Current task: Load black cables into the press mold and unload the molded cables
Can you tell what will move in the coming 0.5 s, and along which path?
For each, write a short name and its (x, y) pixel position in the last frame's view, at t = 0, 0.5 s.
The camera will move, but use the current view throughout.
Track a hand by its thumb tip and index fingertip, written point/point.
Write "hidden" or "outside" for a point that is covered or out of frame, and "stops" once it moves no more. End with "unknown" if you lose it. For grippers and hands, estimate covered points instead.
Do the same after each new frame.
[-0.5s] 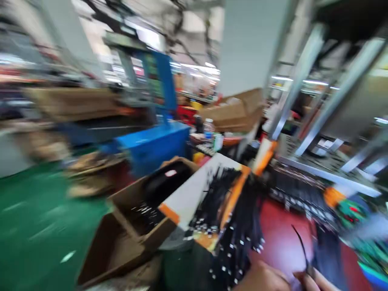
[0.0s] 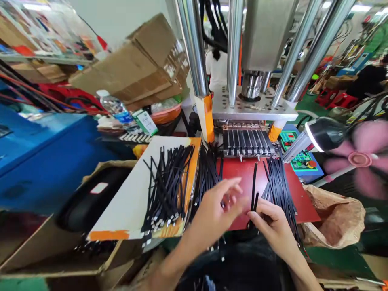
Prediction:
short black cable: (253, 192) (243, 206)
left hand: (250, 205)/(249, 192) (251, 195)/(255, 196)
right hand: (249, 213)/(257, 229) (256, 211)/(248, 207)

